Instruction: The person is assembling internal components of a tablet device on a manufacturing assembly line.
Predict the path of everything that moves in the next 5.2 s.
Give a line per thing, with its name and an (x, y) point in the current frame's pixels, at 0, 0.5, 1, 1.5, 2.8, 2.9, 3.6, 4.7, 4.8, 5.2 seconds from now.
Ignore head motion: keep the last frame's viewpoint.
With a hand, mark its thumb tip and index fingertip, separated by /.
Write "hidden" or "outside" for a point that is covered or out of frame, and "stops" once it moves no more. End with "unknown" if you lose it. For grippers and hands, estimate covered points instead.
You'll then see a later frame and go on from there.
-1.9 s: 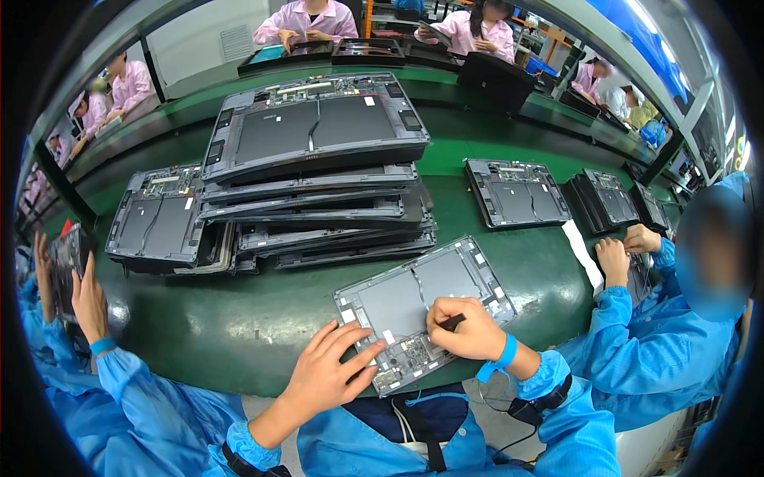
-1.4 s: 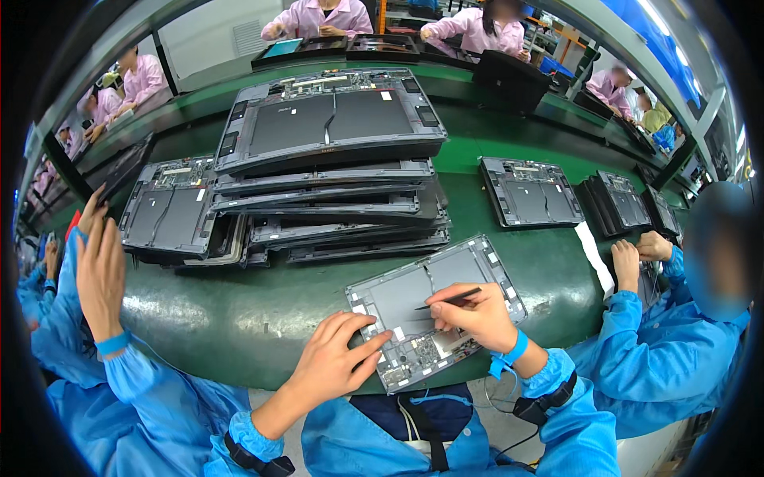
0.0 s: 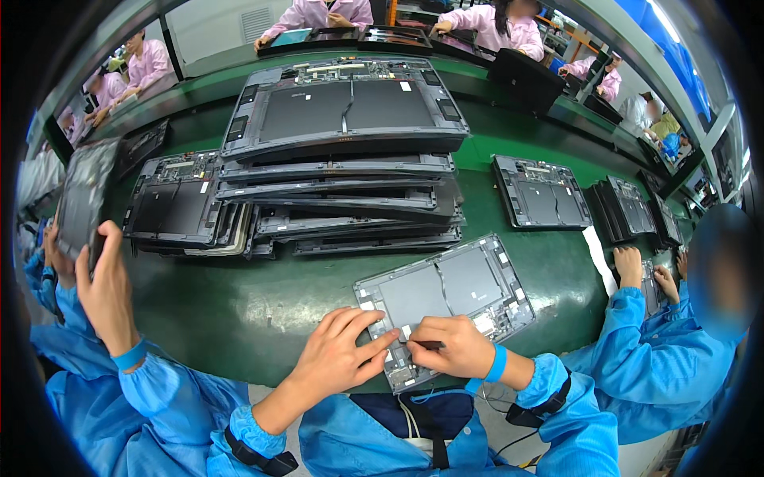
open gray tablet chassis: (444, 308) (444, 306) (441, 307) (442, 309) (444, 306) (442, 304) (361, 353) (172, 289) (155, 251) (171, 185)
black pry tool: (427, 345) (429, 335) (452, 325) (452, 328) (536, 296) (535, 294) (473, 321) hidden hidden (504, 289)
left hand: (382, 354)/(396, 335) (384, 360)/(399, 346) (384, 362)/(397, 344) (380, 360)/(395, 348) (393, 360)/(356, 313) (404, 358)/(363, 311) (279, 400)/(281, 361) (121, 321)/(134, 300) (109, 287)/(122, 267) (140, 207)/(149, 202)
right hand: (413, 348)/(415, 344) (413, 344)/(415, 340) (437, 336)/(437, 331) (437, 335)/(440, 332) (519, 284)/(506, 276) (526, 286)/(512, 279) (462, 318)/(435, 316) (509, 267)/(491, 279) (502, 273)/(487, 283) (492, 286)/(478, 294)

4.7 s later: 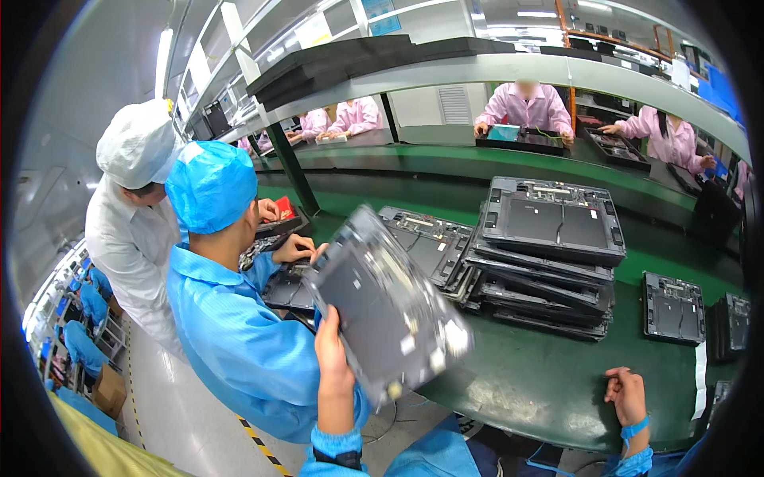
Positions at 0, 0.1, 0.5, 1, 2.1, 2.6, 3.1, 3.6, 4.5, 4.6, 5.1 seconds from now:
open gray tablet chassis: (388, 305) (379, 275) (397, 232) (403, 239) (418, 243) stops
open gray tablet chassis: (673, 308) (673, 308) (673, 308) (673, 308) (670, 309) (658, 314) (595, 416) (572, 404) (569, 391) stops
black pry tool: hidden hidden (621, 383) (618, 385) hidden (690, 337) hidden hidden (631, 346) (637, 345) (637, 376)
left hand: (334, 307)/(350, 299) (329, 281)/(344, 273) (369, 238)/(374, 237) (387, 248)/(370, 262) (559, 397)/(571, 364) (629, 305)/(631, 312) (540, 464)/(541, 439) outside (516, 404)/(523, 395) (519, 400)/(525, 394) (515, 397)/(518, 391)
right hand: (629, 365)/(614, 373) (624, 369)/(610, 377) (612, 379)/(601, 384) (608, 382)/(596, 388) (690, 338)/(690, 340) (686, 336)/(694, 335) (665, 400)/(670, 408) (547, 470)/(559, 473) (619, 350)/(634, 347) (628, 339)/(637, 340) (634, 366)/(615, 373)

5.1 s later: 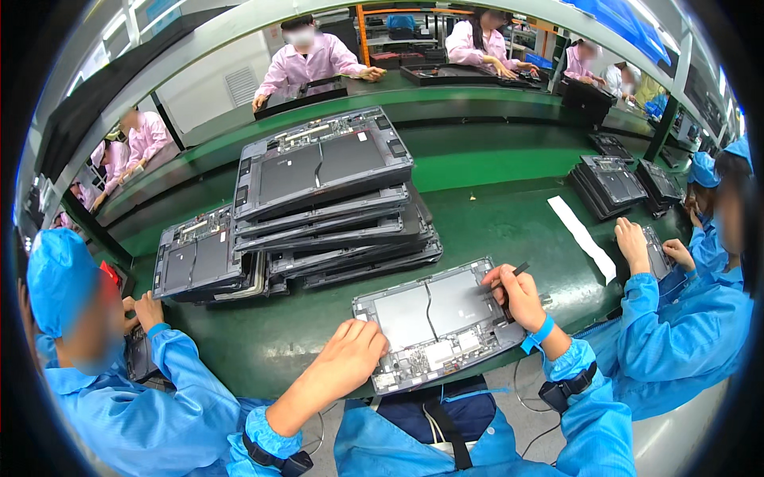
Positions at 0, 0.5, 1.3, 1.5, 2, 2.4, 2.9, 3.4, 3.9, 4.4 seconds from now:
black pry tool: (510, 275) (470, 325) (426, 335) (434, 324) (438, 312) (446, 328) (432, 348) (425, 336) (419, 323) (423, 325)
left hand: (381, 355)/(379, 348) (385, 357)/(386, 345) (386, 334)/(388, 322) (382, 347)/(379, 336) (412, 318)/(410, 312) (393, 347)/(390, 336) (402, 349)/(398, 343) (402, 353)/(402, 344) (400, 352)/(403, 342) (374, 350)/(381, 343)
right hand: (500, 268)/(481, 282) (448, 331)/(450, 323) (404, 343)/(416, 333) (415, 329)/(424, 323) (424, 318)/(416, 317) (432, 340)/(428, 332) (420, 353)/(415, 345) (422, 356)/(417, 349) (414, 337)/(415, 335) (414, 337)/(416, 339)

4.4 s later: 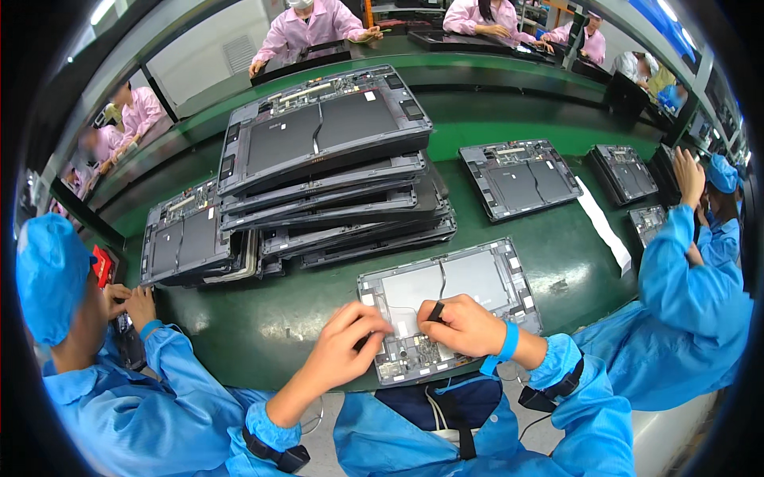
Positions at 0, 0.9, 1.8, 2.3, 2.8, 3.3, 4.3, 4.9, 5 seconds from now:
black pry tool: (434, 312) (435, 313) (403, 269) (399, 268) (397, 272) (397, 277) (399, 279) (413, 294) (413, 295)
left hand: (379, 339)/(388, 332) (370, 349)/(383, 343) (358, 306)/(365, 294) (364, 307)/(373, 300) stops
right hand: (424, 327)/(426, 327) (425, 327)/(427, 326) (387, 284)/(386, 278) (386, 287)/(384, 284) (386, 291)/(382, 286) (386, 295)/(383, 288) (390, 294)/(383, 290) (398, 300)/(407, 297) (398, 300)/(408, 298)

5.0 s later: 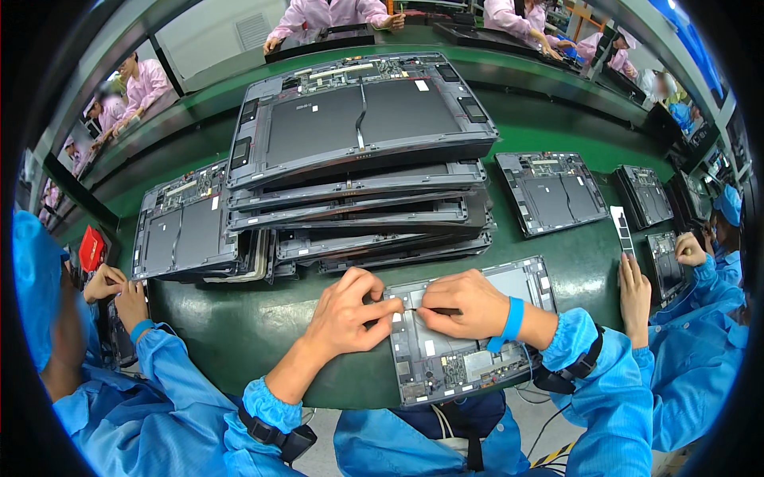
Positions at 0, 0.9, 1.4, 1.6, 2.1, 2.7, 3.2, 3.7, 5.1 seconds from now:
black pry tool: (439, 310) (442, 354) (469, 329) (458, 339) (455, 344) (446, 361) (454, 363) (481, 348) (480, 363)
left hand: (388, 316)/(398, 306) (388, 314)/(401, 306) (391, 322)/(401, 312) (398, 355)/(418, 336) (402, 357)/(421, 341) (402, 356)/(422, 340) (404, 358)/(422, 345) (403, 365)/(416, 354) (396, 367)/(412, 359)
right hand: (424, 315)/(433, 313) (426, 348)/(436, 349) (447, 332)/(453, 336) (440, 339)/(446, 342) (433, 349)/(439, 350) (430, 359)/(436, 357) (437, 363)/(441, 364) (461, 352)/(467, 351) (462, 361)/(470, 360)

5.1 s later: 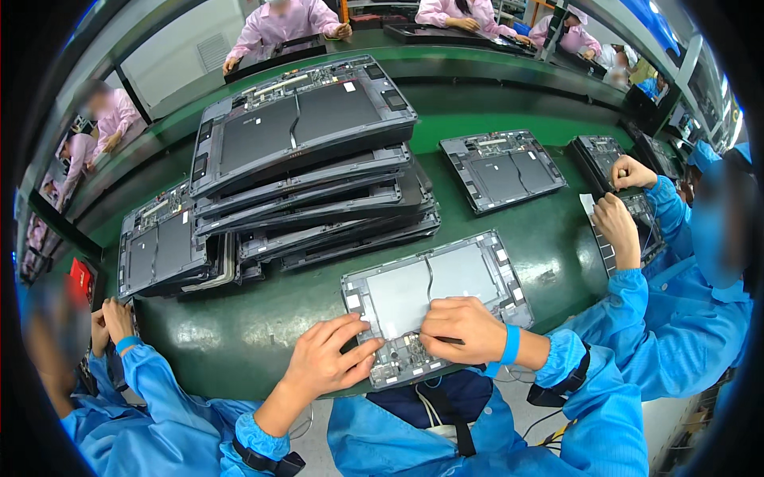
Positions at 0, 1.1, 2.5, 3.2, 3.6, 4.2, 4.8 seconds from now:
open gray tablet chassis: (436, 308) (431, 307) (413, 364) (421, 383) (167, 303) (147, 228) (147, 226)
black pry tool: (445, 340) (499, 281) (483, 294) (464, 264) (503, 253) (533, 235) (552, 187)
left hand: (366, 354)/(379, 344) (369, 367)/(372, 342) (287, 395)/(336, 389) (366, 400)/(371, 380) (138, 348)/(145, 321) (129, 254)/(139, 240) (127, 264)/(146, 257)
right hand: (427, 340)/(435, 339) (467, 285)/(469, 291) (468, 292)/(471, 320) (449, 265)/(431, 290) (486, 245)/(471, 260) (517, 231)/(507, 228) (545, 181)/(550, 185)

